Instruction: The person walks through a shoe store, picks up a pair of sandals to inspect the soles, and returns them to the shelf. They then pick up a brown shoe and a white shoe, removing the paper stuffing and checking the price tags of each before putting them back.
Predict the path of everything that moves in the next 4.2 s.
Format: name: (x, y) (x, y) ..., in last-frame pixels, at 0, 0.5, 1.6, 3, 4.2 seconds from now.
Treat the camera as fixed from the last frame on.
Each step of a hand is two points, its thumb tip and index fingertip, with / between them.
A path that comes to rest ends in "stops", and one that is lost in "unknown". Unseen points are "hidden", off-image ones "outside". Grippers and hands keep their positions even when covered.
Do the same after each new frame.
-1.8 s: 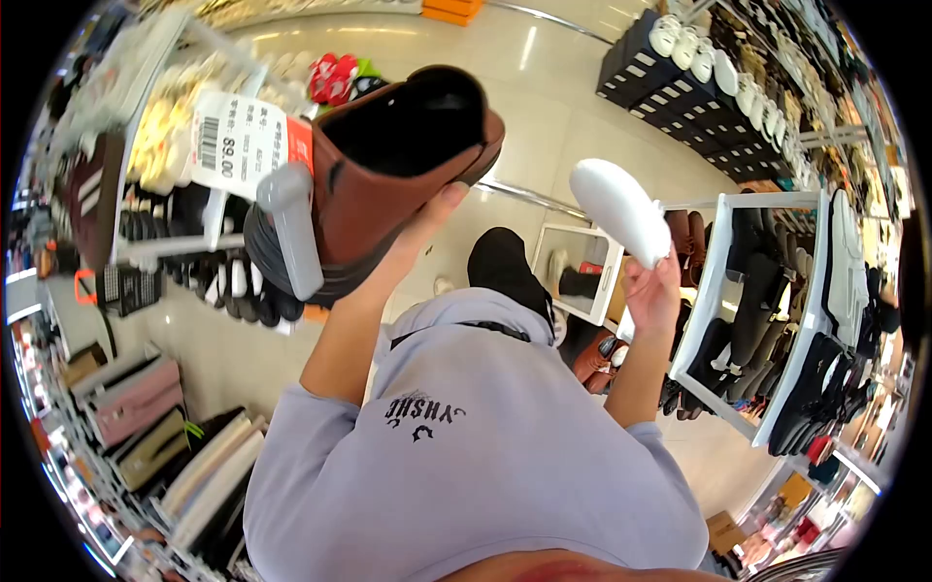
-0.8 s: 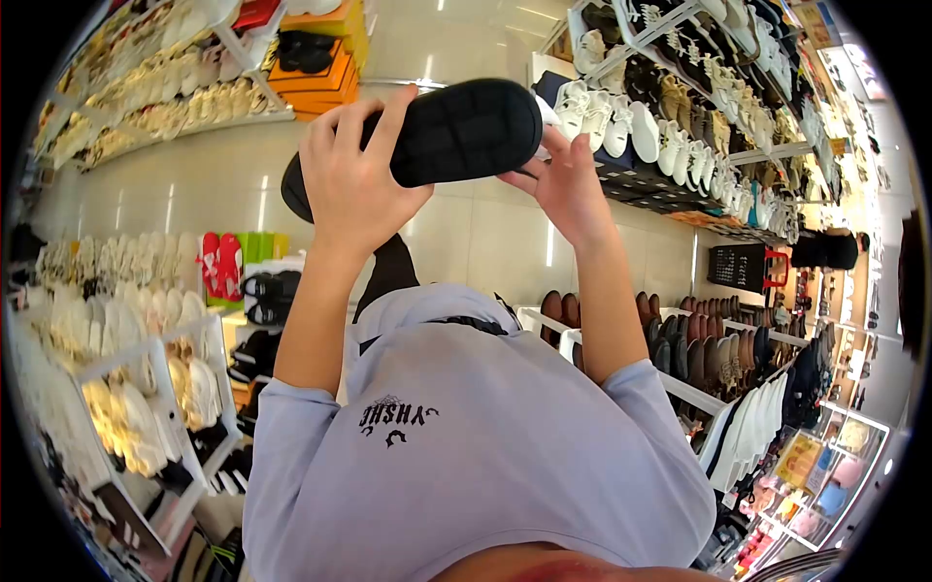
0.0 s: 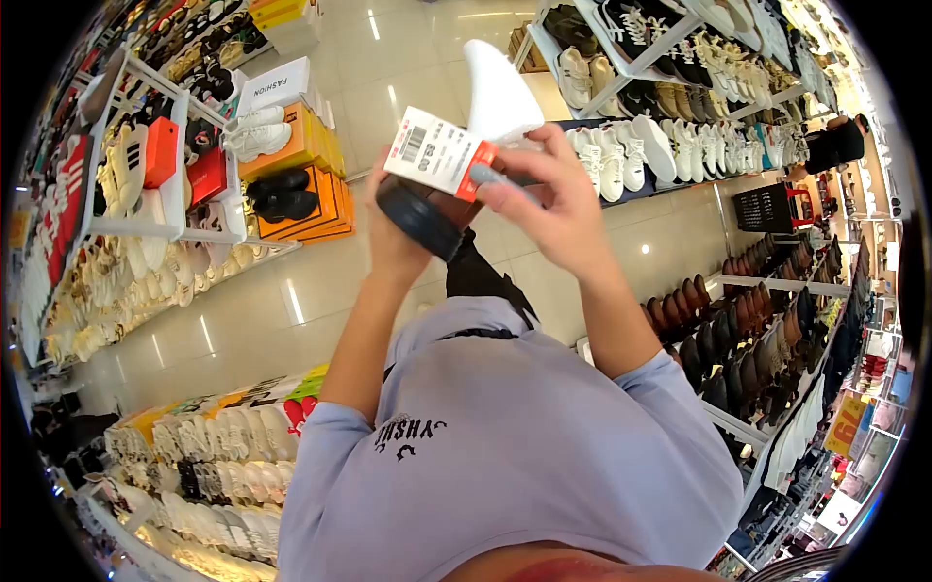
brown leather loafer: (434, 196) outside outside outside outside
white shoe stuffing insert: (499, 96) outside outside outside outside
left hand: (457, 193)/(422, 158) (512, 44)/(475, 10) outside outside outside
right hand: (489, 194)/(486, 160) outside outside outside outside

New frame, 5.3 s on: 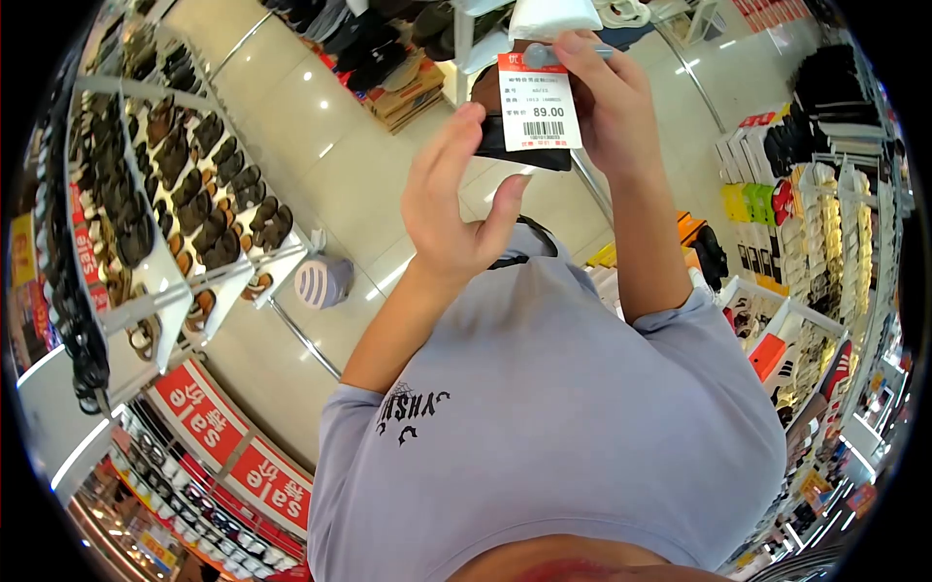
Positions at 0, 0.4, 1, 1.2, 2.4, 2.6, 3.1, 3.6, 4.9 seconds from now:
brown leather loafer: (513, 116) (705, 93) (766, 87) (788, 69) (833, 42) hidden hidden hidden hidden
white shoe stuffing insert: (553, 17) (742, 50) (792, 74) (802, 55) (800, 83) (804, 83) (821, 59) (817, 52) (844, 72)
left hand: (523, 171)/(497, 133) (710, 115)/(702, 76) (753, 90)/(746, 44) (753, 77)/(758, 23) unknown
right hand: (567, 37)/(544, 48) (746, 64)/(720, 63) (804, 89)/(788, 82) (828, 89)/(815, 73) (812, 99)/(809, 96) (817, 98)/(815, 96) (832, 75)/(832, 74) (828, 65)/(827, 64) (851, 80)/(850, 80)

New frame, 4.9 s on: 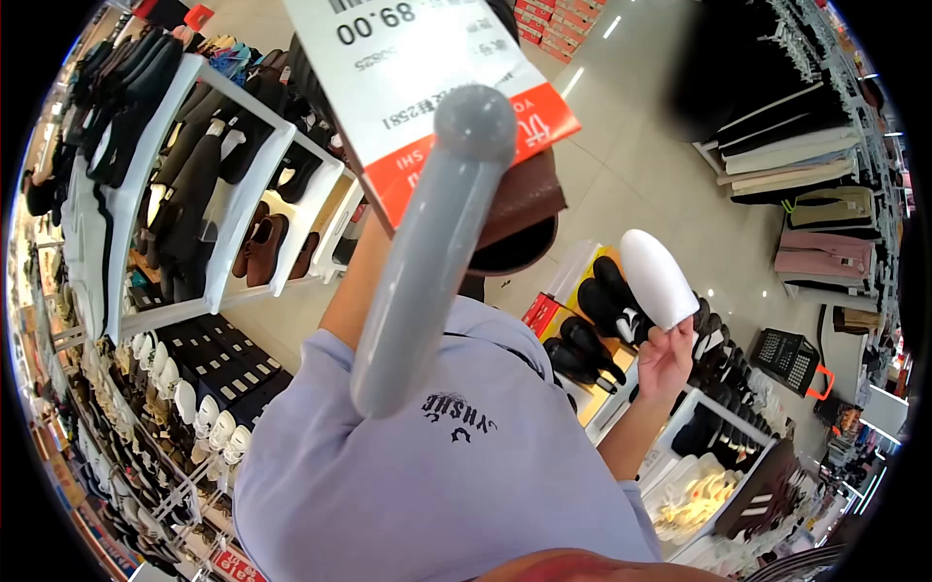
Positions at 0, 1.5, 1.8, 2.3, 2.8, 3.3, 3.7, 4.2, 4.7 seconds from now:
brown leather loafer: (488, 196) outside outside outside outside outside outside outside outside
white shoe stuffing insert: (658, 279) outside outside outside outside outside outside outside outside
left hand: (419, 104)/(502, 127) outside outside outside outside outside outside outside outside
right hand: (677, 325)/(680, 315) outside outside outside outside outside outside outside outside

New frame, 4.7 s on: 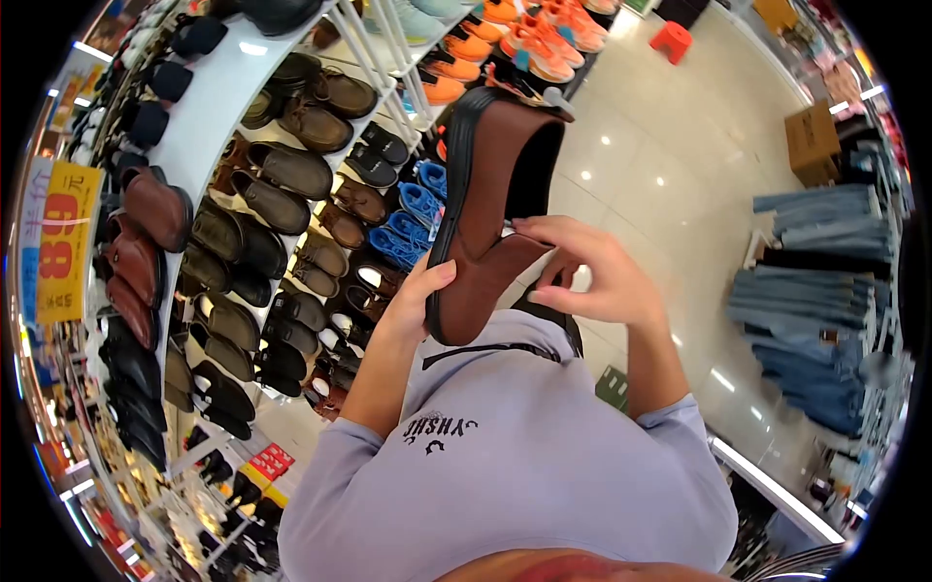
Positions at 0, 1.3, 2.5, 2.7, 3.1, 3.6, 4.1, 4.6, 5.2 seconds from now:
brown leather loafer: (492, 204) (289, 222) (170, 148) (170, 148) (170, 148) (170, 148) hidden hidden hidden
left hand: (454, 262)/(480, 232) (323, 274)/(308, 244) (560, 352)/(567, 345) (486, 459)/(483, 455) outside outside outside/(256, 570) (371, 568)/(373, 567) (199, 464)/(199, 457)
right hand: (543, 287)/(533, 236) (391, 176)/(362, 207) (468, 195)/(469, 197) (495, 187)/(499, 188) (446, 343)/(447, 340) (418, 352)/(423, 347) (280, 499)/(283, 495) (276, 496)/(278, 490) (208, 469)/(211, 459)

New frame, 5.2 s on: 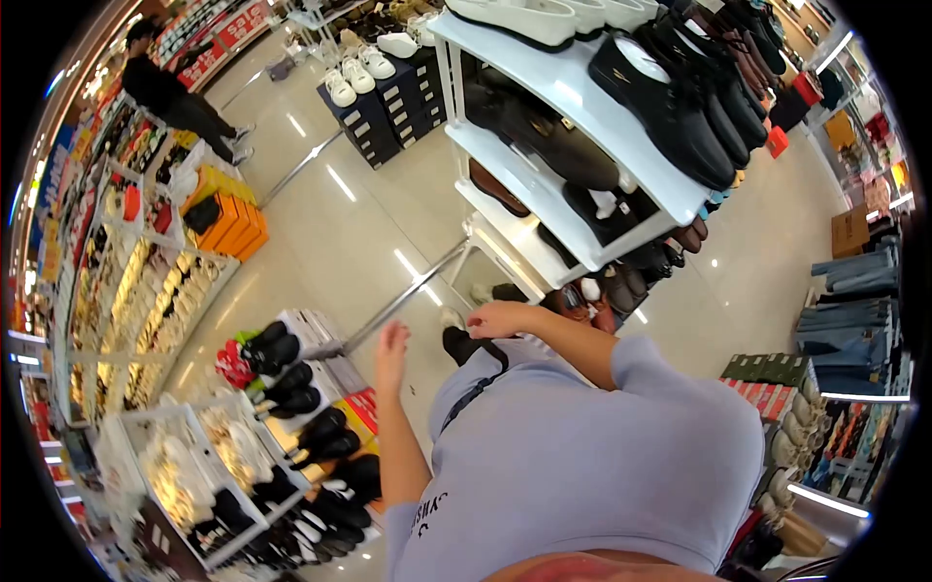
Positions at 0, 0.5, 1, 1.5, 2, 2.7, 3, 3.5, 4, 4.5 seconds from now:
white loafer with black sole: (513, 20) (513, 20) (521, 16) (436, 10) (328, 31) (357, 4) (358, 2) outside outside outside
left hand: (400, 336)/(396, 326) (332, 397)/(331, 396) (245, 246)/(253, 250) (286, 167)/(293, 173) (310, 12)/(338, 23) outside outside outside outside outside
right hand: (476, 331)/(474, 319) (472, 5)/outside outside outside (319, 21)/outside (340, 0)/(362, 6) (328, 1)/(353, 6) outside outside outside

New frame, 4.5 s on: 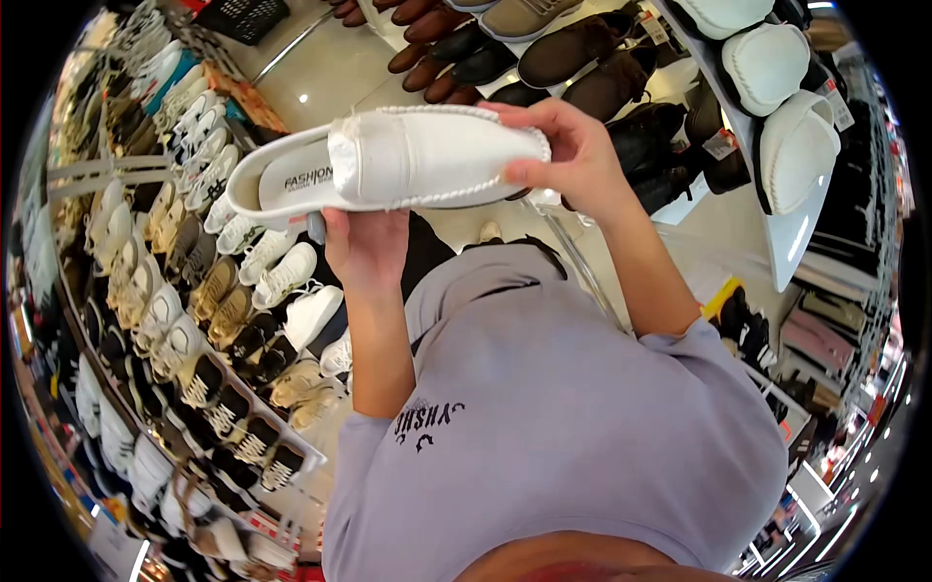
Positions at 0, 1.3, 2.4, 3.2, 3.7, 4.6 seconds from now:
white loafer with black sole: (390, 164) outside outside outside outside outside
left hand: (320, 206)/(340, 136) outside outside outside outside outside
right hand: (510, 166)/(504, 116) outside outside outside outside outside

